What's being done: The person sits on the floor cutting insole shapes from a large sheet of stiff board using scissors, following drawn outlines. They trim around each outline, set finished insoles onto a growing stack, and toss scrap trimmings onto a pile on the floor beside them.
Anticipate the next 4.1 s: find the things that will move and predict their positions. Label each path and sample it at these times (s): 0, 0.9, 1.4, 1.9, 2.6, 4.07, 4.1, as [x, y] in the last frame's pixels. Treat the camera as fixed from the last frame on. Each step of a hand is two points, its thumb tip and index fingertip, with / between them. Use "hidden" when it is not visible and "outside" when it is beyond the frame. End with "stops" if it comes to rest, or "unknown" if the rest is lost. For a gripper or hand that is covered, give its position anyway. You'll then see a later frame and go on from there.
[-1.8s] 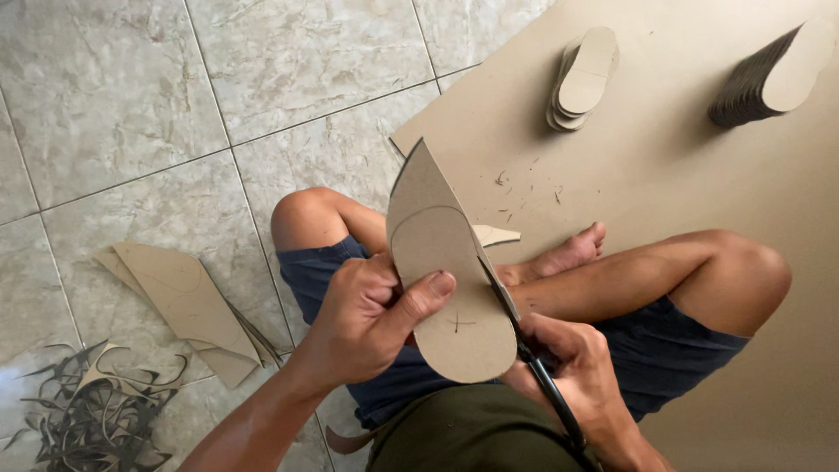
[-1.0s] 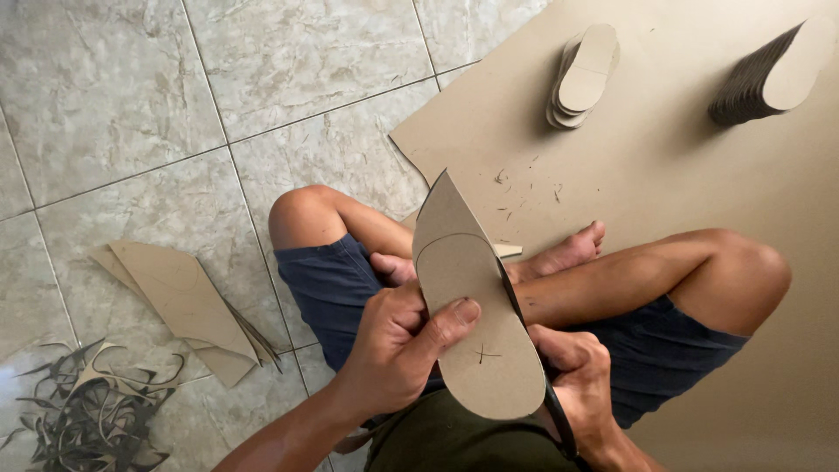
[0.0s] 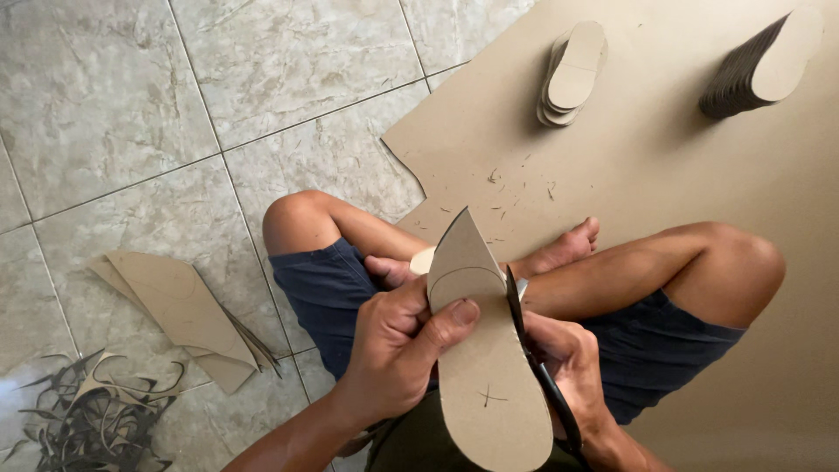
black scissors: [530, 351] [519, 344] [520, 347] [523, 350] [518, 319] [519, 332] [520, 331]
board insole with X mark: [485, 359] [454, 371] [428, 374] [400, 357] [413, 310] [399, 310] [398, 309]
left hand: [469, 309]/[487, 294] [458, 319]/[474, 320] [454, 324]/[469, 330] [423, 273]/[422, 312] [455, 283]/[475, 298] [449, 300]/[465, 303] [448, 303]/[466, 303]
right hand: [500, 369]/[499, 336] [494, 370]/[499, 352] [490, 375]/[490, 348] [495, 374]/[505, 357] [511, 361]/[495, 313] [521, 379]/[497, 323] [528, 381]/[494, 319]

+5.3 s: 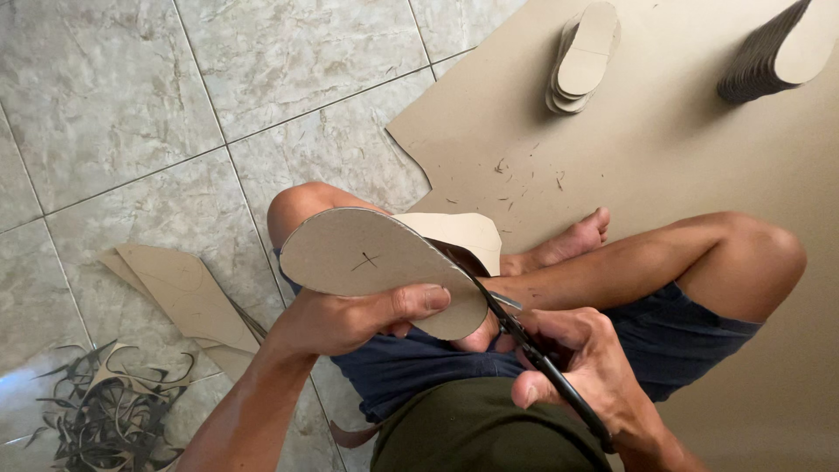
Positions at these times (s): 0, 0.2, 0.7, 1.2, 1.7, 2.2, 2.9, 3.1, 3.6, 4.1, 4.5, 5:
black scissors: [524, 341] [535, 325] [580, 299] [552, 294] [552, 307] [602, 276] [557, 287] [554, 290] [563, 296] [587, 311] [579, 288] [673, 269]
board insole with X mark: [388, 267] [385, 262] [503, 288] [481, 242] [477, 244] [474, 248] [519, 275] [506, 292] [470, 335] [467, 335] [504, 247] [620, 215]
left hand: [435, 295]/[430, 296] [435, 292]/[440, 291] [467, 271]/[482, 241] [476, 274]/[489, 218] [477, 283]/[510, 238] [462, 256]/[492, 226] [513, 286]/[515, 241] [496, 284]/[508, 267] [470, 321]/[474, 312] [472, 316]/[484, 318] [509, 284]/[524, 278] [666, 431]/[694, 357]
right hand: [519, 396]/[516, 358] [517, 371]/[525, 348] [525, 324]/[528, 301] [534, 315]/[525, 306] [526, 343]/[542, 314] [581, 293]/[567, 288] [529, 297]/[513, 318] [537, 312]/[534, 302] [552, 329]/[586, 270] [564, 343]/[589, 319] [536, 302]/[537, 286] [627, 268]/[629, 269]

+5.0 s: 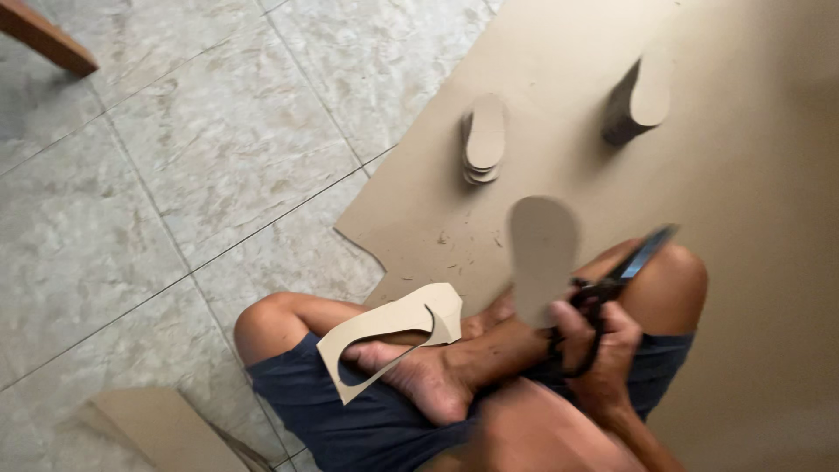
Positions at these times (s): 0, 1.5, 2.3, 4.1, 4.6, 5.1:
black scissors: [598, 296] [513, 292] [502, 314] hidden hidden hidden
board insole with X mark: [543, 260] [456, 301] [427, 280] hidden hidden [415, 144]
board piece with drawn insole outline: [406, 313] [406, 313] [406, 313] [161, 391] [261, 270] [246, 365]
left hand: [584, 453]/[581, 382] [429, 317]/[435, 288] [410, 316]/[417, 293] [237, 379]/[250, 358] [315, 311]/[325, 309] [248, 346]/[241, 324]
right hand: [561, 304]/[565, 304] [523, 294]/[502, 322] [502, 327]/[483, 343] unknown

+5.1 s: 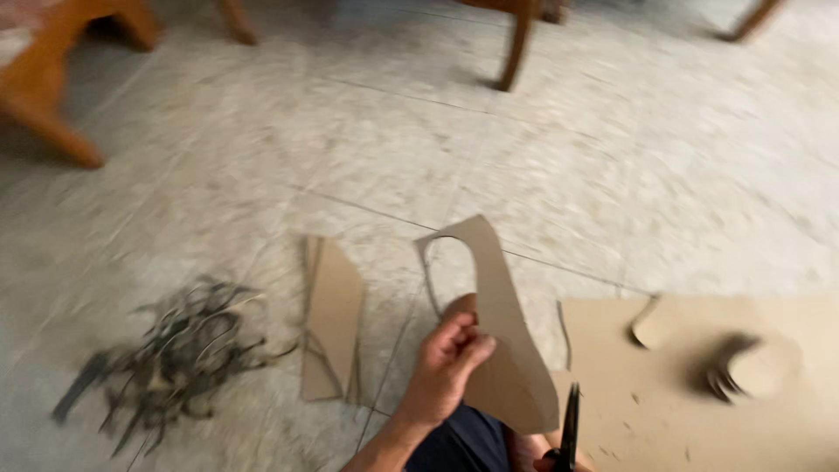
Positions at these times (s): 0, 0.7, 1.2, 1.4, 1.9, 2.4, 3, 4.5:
board piece with drawn insole outline: [505, 361] outside outside outside outside outside outside outside
left hand: [489, 345]/[492, 327] [550, 466]/[563, 463] outside outside/[551, 471] [592, 450]/[598, 439] [637, 455]/[640, 458] outside outside

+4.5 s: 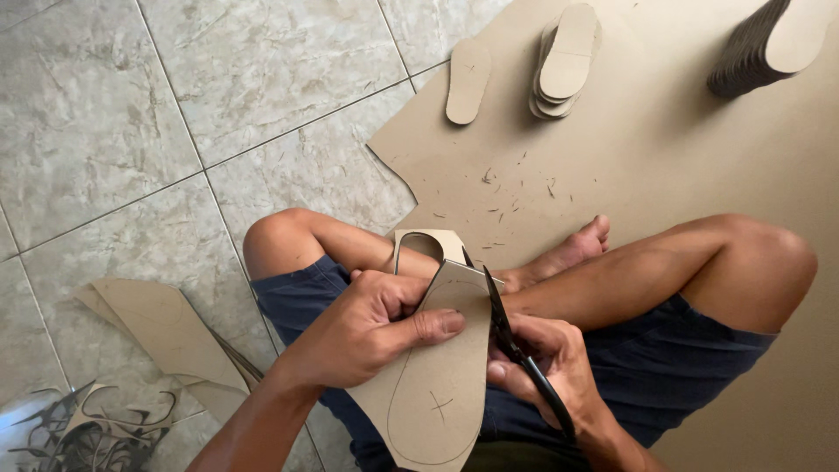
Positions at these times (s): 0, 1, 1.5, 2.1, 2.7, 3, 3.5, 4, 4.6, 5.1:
black scissors: [510, 346] [520, 350] [528, 350] [524, 320] [508, 320] [508, 322] [510, 330] [507, 340] [502, 356] [504, 351]
board piece with drawn insole outline: [433, 374] [414, 380] [409, 378] [396, 289] [392, 303] [386, 295] [386, 290] [382, 271] [380, 259] [407, 258]
left hand: [454, 323]/[465, 330] [450, 334]/[460, 344] [457, 337]/[479, 342] [475, 318]/[473, 285] [450, 292]/[458, 292] [450, 293]/[453, 295] [451, 300]/[449, 300] [443, 305]/[445, 302] [431, 315]/[428, 311] [414, 281]/[422, 286]
right hand: [486, 368]/[484, 346] [502, 383]/[493, 350] [517, 386]/[517, 361] [504, 354]/[500, 328] [500, 358]/[484, 315] [503, 365]/[486, 324] [509, 376]/[486, 325] [506, 386]/[492, 345] [508, 406]/[485, 367] [500, 397]/[488, 358]

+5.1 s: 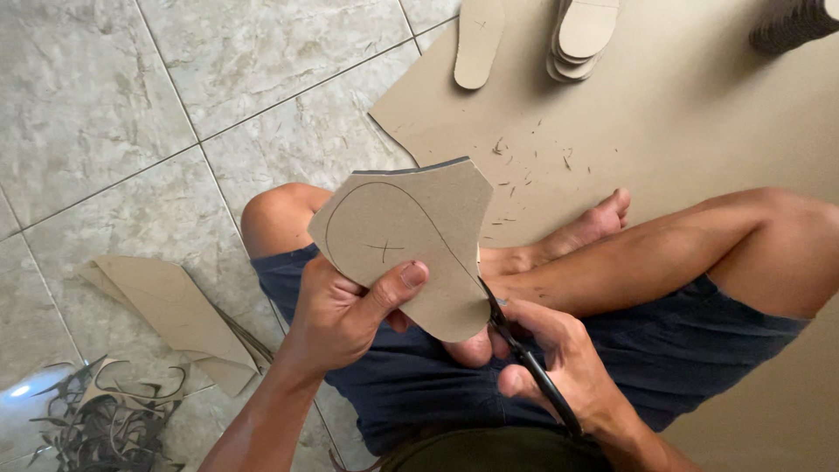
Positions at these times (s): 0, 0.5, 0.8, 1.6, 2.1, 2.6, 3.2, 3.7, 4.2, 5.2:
black scissors: [513, 340] [512, 342] [516, 343] [531, 350] [532, 345] [530, 344] [527, 331] [525, 341] [527, 331] [521, 339]
board piece with drawn insole outline: [409, 243] [421, 255] [433, 264] [463, 296] [476, 319] [476, 318] [483, 328] [481, 341] [488, 342] [459, 366]
left hand: [416, 268]/[425, 273] [427, 277]/[431, 290] [437, 283]/[437, 305] [449, 294]/[458, 311] [445, 292]/[453, 299] [445, 289]/[450, 279] [455, 291]/[464, 296] [457, 299]/[465, 306] [469, 299]/[473, 315] [466, 319]/[479, 318]
right hand: [508, 390]/[495, 345] [494, 375]/[493, 354] [490, 369]/[500, 357] [501, 365]/[503, 344] [500, 367]/[504, 347] [505, 379]/[501, 353] [494, 363]/[499, 343] [497, 364]/[498, 338] [494, 360]/[492, 313] [501, 371]/[509, 358]

